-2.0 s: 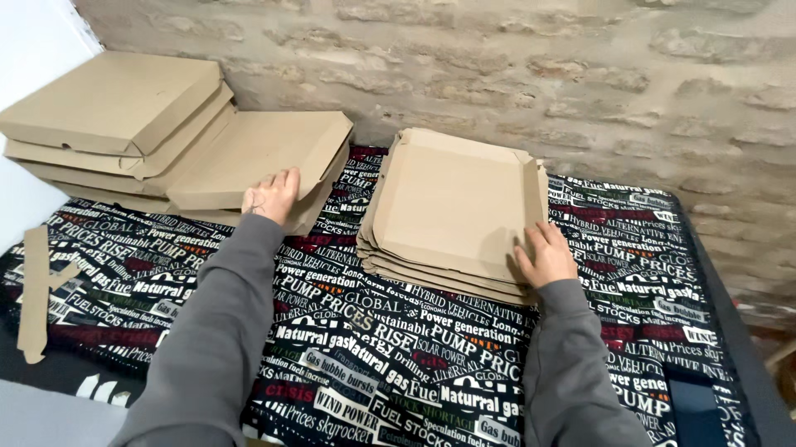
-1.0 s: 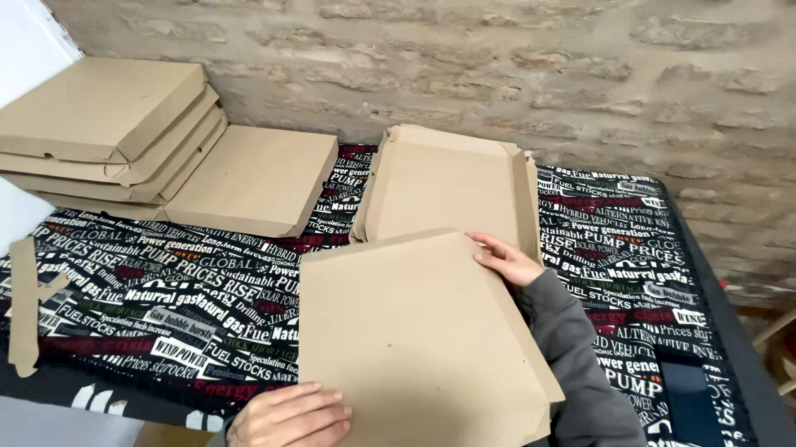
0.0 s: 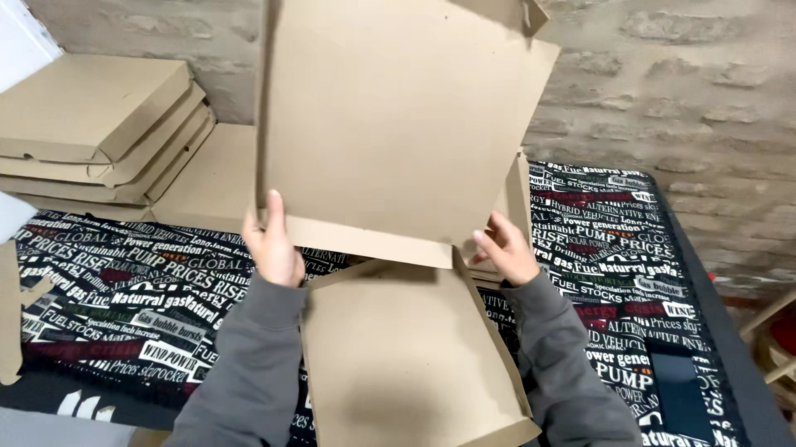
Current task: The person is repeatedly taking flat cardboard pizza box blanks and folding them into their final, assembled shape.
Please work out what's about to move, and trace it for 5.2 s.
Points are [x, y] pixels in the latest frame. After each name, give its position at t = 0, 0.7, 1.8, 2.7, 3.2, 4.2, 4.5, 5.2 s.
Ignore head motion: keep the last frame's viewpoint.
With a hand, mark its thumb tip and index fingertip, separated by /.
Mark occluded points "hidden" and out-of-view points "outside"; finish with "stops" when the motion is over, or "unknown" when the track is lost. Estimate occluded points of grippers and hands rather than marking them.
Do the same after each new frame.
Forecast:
plain cardboard pizza box half: [398, 124] [423, 143] [474, 171] [474, 171] [474, 171] [474, 171] [474, 171] hidden
notched cardboard pizza box lid: [408, 354] [408, 354] [392, 167] [385, 171] [408, 157] [394, 233] [395, 242] [427, 183]
left hand: [278, 190]/[265, 178] [314, 214]/[315, 211] [306, 207]/[293, 213] [307, 217]/[307, 208] [343, 252]/[323, 197] [277, 215]/[274, 208] [267, 224]/[277, 233] [278, 216]/[291, 220]
right hand: [472, 235]/[473, 218] [505, 211]/[508, 197] [516, 211]/[503, 208] [489, 238]/[486, 207] [504, 216]/[505, 198] [504, 229]/[496, 213] [510, 231]/[500, 214] [512, 230]/[519, 212]

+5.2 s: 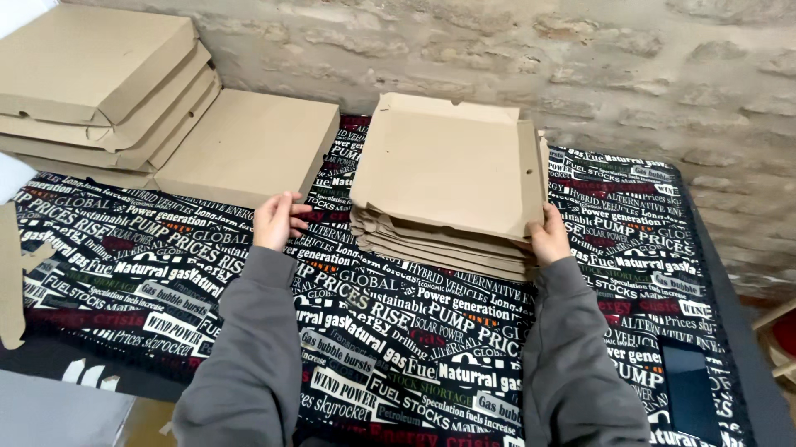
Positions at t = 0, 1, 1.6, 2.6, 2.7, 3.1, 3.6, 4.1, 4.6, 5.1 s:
notched cardboard pizza box lid: [448, 168] [484, 162] [450, 177] [495, 194] stops
notched cardboard pizza box lid: [255, 147] [255, 147] [255, 147] [255, 147] [255, 147] [290, 138] [343, 281] [466, 399] [467, 405] [346, 224]
cardboard pizza box base with torn flap: hidden hidden hidden hidden hidden hidden hidden hidden outside [435, 384]
left hand: [287, 193]/[300, 198] [303, 199]/[309, 201] [306, 203]/[298, 199] [299, 171]/[305, 160] [293, 174]/[306, 154] [279, 195]/[285, 171] [272, 414]/[284, 386] outside/[376, 442] [308, 435]/[345, 406] [188, 326]/[201, 287]
right hand: [530, 220]/[539, 202] [574, 214]/[585, 185] [524, 234]/[525, 219] [692, 383]/[749, 390] [693, 390]/[747, 405] [676, 380]/[719, 386] [672, 384]/[721, 395] [594, 397]/[601, 379] [544, 412]/[541, 365] [533, 397]/[547, 357]

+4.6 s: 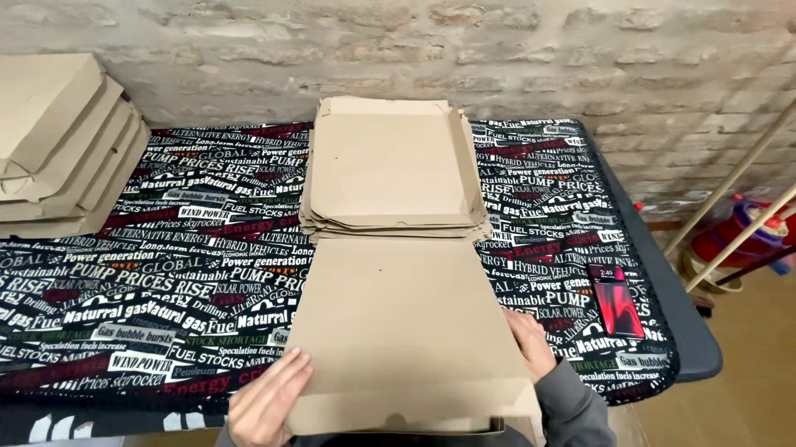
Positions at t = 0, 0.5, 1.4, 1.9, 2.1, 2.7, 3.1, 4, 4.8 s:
notched cardboard pizza box lid: [408, 333] [268, 200] [372, 149] [369, 150] [369, 143] [387, 164] [387, 173] [359, 157] [381, 229]
cardboard pizza box base with torn flap: [479, 426] [399, 343] [396, 337] stops
left hand: [281, 393]/[312, 367] [150, 329]/[157, 298] [308, 225]/[292, 196] [310, 230]/[295, 191] [303, 232]/[308, 214] [314, 222]/[311, 203] [314, 218]/[298, 207] [281, 208]/[275, 197] [291, 234]/[298, 217]
right hand: [497, 344]/[490, 308] [485, 334]/[493, 299] [473, 199]/[469, 185] [456, 224]/[465, 186] [460, 226]/[472, 184] [490, 197]/[488, 187] [482, 203]/[483, 200] [473, 218]/[453, 192] [496, 207]/[492, 199]

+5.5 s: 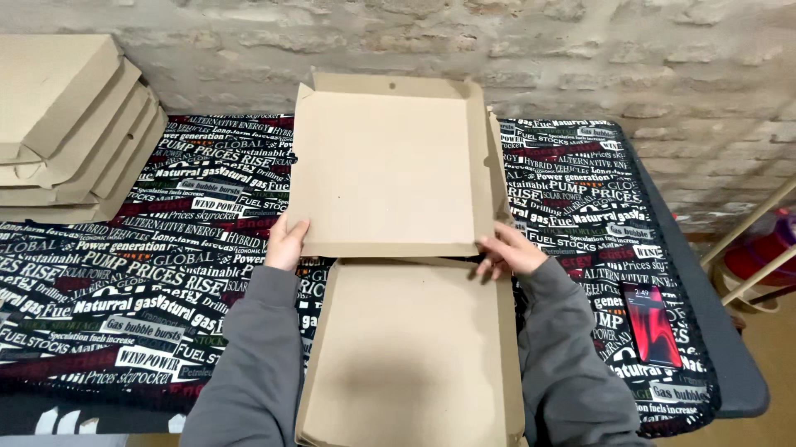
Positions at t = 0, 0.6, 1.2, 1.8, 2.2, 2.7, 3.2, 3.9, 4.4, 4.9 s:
cardboard pizza box base with torn flap: [413, 354] [413, 354] [393, 349] [399, 332] [406, 344] [404, 279] [414, 223] [410, 228] [413, 223] [413, 165]
left hand: [310, 216]/[303, 202] [310, 220]/[313, 230] [339, 263]/[341, 256] [326, 224]/[335, 219] [323, 232]/[335, 236] [312, 219]/[328, 216] [302, 220]/[302, 198] [297, 235]/[304, 213] [244, 206]/[297, 210] [345, 237]/[336, 209]
right hand: [479, 239]/[470, 230] [499, 219]/[503, 213] [502, 216]/[505, 211] [485, 232]/[474, 233] [487, 265]/[470, 252] [517, 227]/[513, 220] [531, 212]/[530, 199] [531, 213]/[523, 207] [530, 213]/[523, 207] [516, 209]/[513, 201]

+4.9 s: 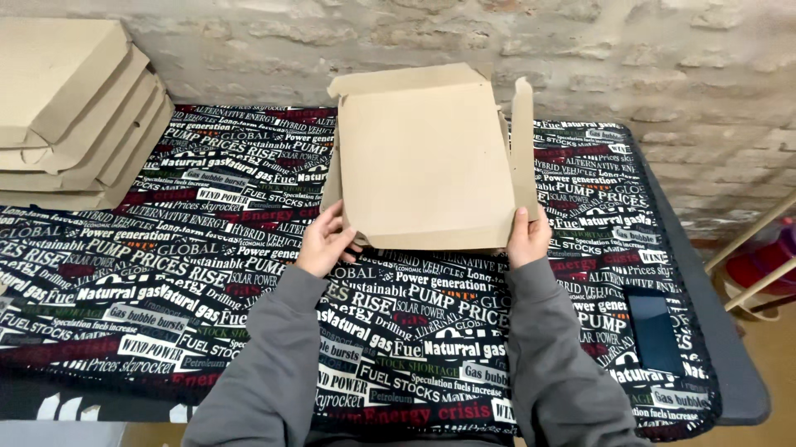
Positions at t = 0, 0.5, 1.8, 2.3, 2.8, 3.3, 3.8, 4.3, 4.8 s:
cardboard pizza box base with torn flap: [425, 159] [425, 127] [425, 131] [430, 154] [420, 162] [425, 162] [433, 156] stops
notched cardboard pizza box lid: [47, 79] [47, 79] [47, 79] [47, 79] [47, 79] [47, 79] [47, 79] outside outside
left hand: [352, 230]/[343, 202] [350, 237]/[331, 189] [323, 216]/[317, 196] [345, 216]/[343, 210] [358, 231]/[348, 220] [358, 233]/[342, 214] [225, 177]/[214, 165] [59, 125]/[1, 101] [46, 116]/[50, 92]
right hand: [525, 208]/[522, 199] [520, 210]/[514, 198] [523, 209]/[517, 196] [488, 223]/[511, 196] [496, 223]/[520, 193] [524, 217]/[540, 195] [420, 262]/[417, 250] [426, 266]/[422, 256] [426, 264]/[421, 248]

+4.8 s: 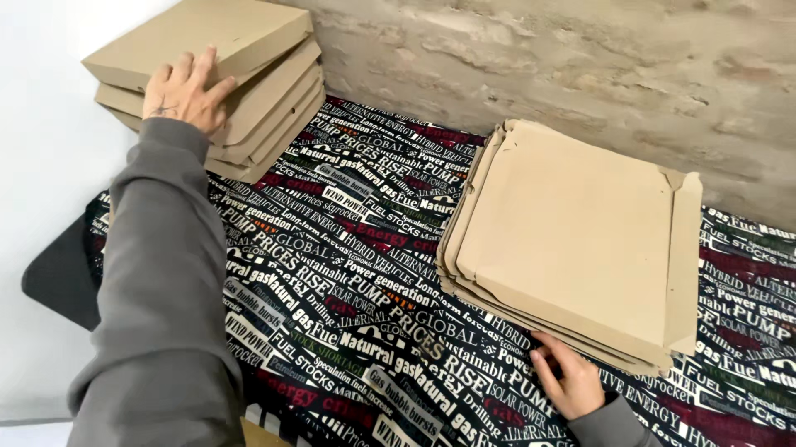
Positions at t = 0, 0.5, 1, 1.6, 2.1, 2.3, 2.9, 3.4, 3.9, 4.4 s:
notched cardboard pizza box lid: [199, 47] [192, 46] [431, 349] [534, 443] outside [572, 275] [572, 229] [555, 238] [511, 304] [493, 323]
left hand: [227, 103]/[235, 81] [133, 88]/[150, 76] [264, 333]/[270, 330] outside [303, 415]/[304, 392] [267, 309]/[263, 298] [423, 262]/[427, 258] [435, 269]/[422, 235] [369, 234]/[381, 212] [353, 227]/[356, 225]
right hand: [535, 357]/[533, 334] [536, 358]/[531, 341] [542, 351]/[537, 335] [580, 359]/[572, 336] [588, 361]/[580, 334] [595, 370]/[588, 343] [638, 341]/[637, 317] [614, 342]/[628, 306] [621, 343]/[616, 338] [617, 356]/[607, 357]

